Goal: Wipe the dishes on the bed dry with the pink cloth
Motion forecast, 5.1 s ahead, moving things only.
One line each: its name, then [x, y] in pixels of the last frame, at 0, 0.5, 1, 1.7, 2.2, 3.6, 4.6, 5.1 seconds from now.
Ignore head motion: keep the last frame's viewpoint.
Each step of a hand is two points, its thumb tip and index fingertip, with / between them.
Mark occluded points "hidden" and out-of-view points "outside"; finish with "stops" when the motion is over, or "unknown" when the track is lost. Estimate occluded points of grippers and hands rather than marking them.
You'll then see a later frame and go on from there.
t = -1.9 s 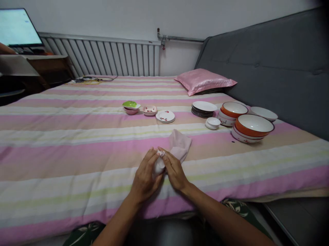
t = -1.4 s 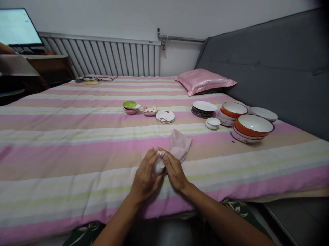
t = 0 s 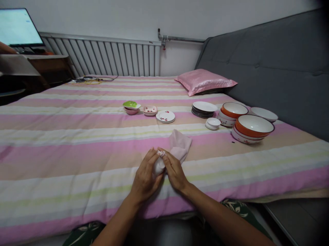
small white dish: [159, 166] [159, 166] [159, 166] [159, 166] [159, 165] [160, 163] [157, 155] [159, 161]
right hand: [164, 156]/[157, 148] [164, 156]/[157, 148] [164, 156]/[157, 148] [163, 157]/[157, 149] [163, 157]/[157, 149] [167, 153]/[159, 149] [168, 150]/[163, 145] [166, 153]/[166, 152]

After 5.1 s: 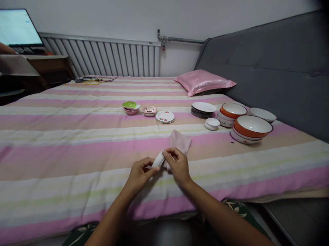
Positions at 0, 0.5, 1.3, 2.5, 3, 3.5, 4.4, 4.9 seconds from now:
right hand: [165, 153]/[165, 152] [157, 165]/[152, 163] [165, 152]/[161, 149] [165, 152]/[160, 150] [161, 158]/[154, 152] [165, 152]/[160, 148] [162, 155]/[155, 150] [165, 151]/[163, 148]

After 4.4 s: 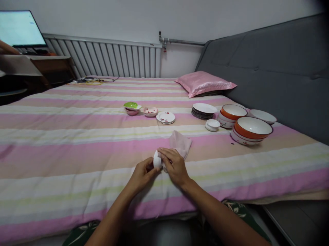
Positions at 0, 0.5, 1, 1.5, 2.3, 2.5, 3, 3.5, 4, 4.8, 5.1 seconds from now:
left hand: [161, 168]/[160, 167] [161, 168]/[161, 167] [156, 167]/[157, 163] [160, 173]/[162, 159] [156, 165]/[160, 160] [156, 166]/[160, 160] [157, 172]/[161, 158] [154, 163]/[158, 155] [158, 168]/[161, 156] [155, 164]/[160, 158] [158, 172]/[160, 162]
right hand: [163, 155]/[156, 150] [166, 151]/[164, 148] [159, 164]/[154, 163] [165, 153]/[162, 153] [161, 165]/[150, 161] [163, 164]/[151, 158] [166, 158]/[158, 149] [163, 164]/[151, 154] [166, 161]/[155, 151] [161, 166]/[148, 161] [166, 161]/[154, 152]

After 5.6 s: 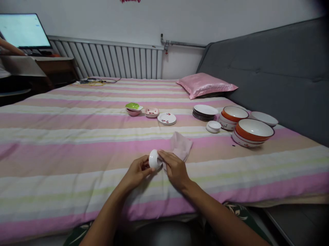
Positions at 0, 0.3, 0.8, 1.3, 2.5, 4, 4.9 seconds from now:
small white dish: [155, 160] [152, 156] [148, 149] [157, 157] [150, 157] [156, 176] [159, 165]
left hand: [158, 170]/[158, 159] [157, 166]/[157, 156] [148, 155]/[147, 144] [155, 165]/[157, 151] [151, 154]/[151, 147] [155, 158]/[162, 158] [154, 170]/[162, 166]
right hand: [167, 161]/[157, 151] [161, 166]/[149, 160] [166, 163]/[155, 155] [169, 157]/[162, 146] [153, 173]/[149, 169] [161, 165]/[156, 158] [164, 161]/[167, 155]

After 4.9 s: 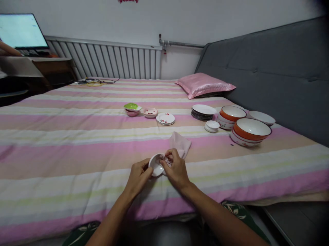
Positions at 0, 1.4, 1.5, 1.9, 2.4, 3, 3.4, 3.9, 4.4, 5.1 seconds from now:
small white dish: [157, 165] [156, 168] [156, 170] [155, 176] [157, 166] [155, 172] [156, 167] [155, 172] [156, 168] [157, 166]
left hand: [152, 170]/[160, 166] [152, 169]/[153, 176] [152, 169]/[152, 176] [151, 172]/[148, 180] [155, 170]/[157, 171] [151, 174]/[154, 176] [153, 171]/[157, 172] [151, 174]/[153, 177] [153, 171]/[155, 174] [154, 171]/[154, 176]
right hand: [163, 161]/[165, 156] [162, 162]/[164, 159] [161, 163]/[162, 160] [159, 167]/[158, 166] [162, 160]/[165, 159] [159, 165]/[160, 163] [162, 161]/[164, 159] [160, 164]/[161, 162] [162, 161]/[164, 159] [164, 160]/[165, 158]

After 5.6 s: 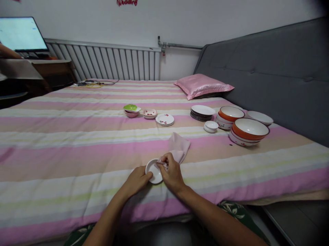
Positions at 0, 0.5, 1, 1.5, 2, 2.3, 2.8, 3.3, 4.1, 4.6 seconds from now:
small white dish: [155, 171] [155, 170] [156, 168] [155, 171] [155, 168] [148, 161] [141, 160] [145, 162] [145, 164] [145, 166]
pink cloth: [177, 148] [177, 148] [177, 147] [177, 148] [177, 147] [177, 148] [172, 152] [170, 158] [169, 160] [173, 150]
left hand: [151, 174]/[152, 179] [151, 174]/[155, 174] [153, 173]/[157, 168] [151, 174]/[155, 176] [154, 174]/[157, 167] [149, 168]/[150, 168] [141, 164]/[146, 159] [144, 165]/[148, 160] unknown
right hand: [160, 164]/[162, 162] [161, 163]/[162, 162] [163, 162]/[164, 160] [161, 164]/[162, 162] [160, 160]/[165, 158] [157, 166]/[161, 156] [166, 157]/[166, 151] [175, 154]/[174, 150] [173, 149]/[167, 147] [164, 158]/[155, 156]

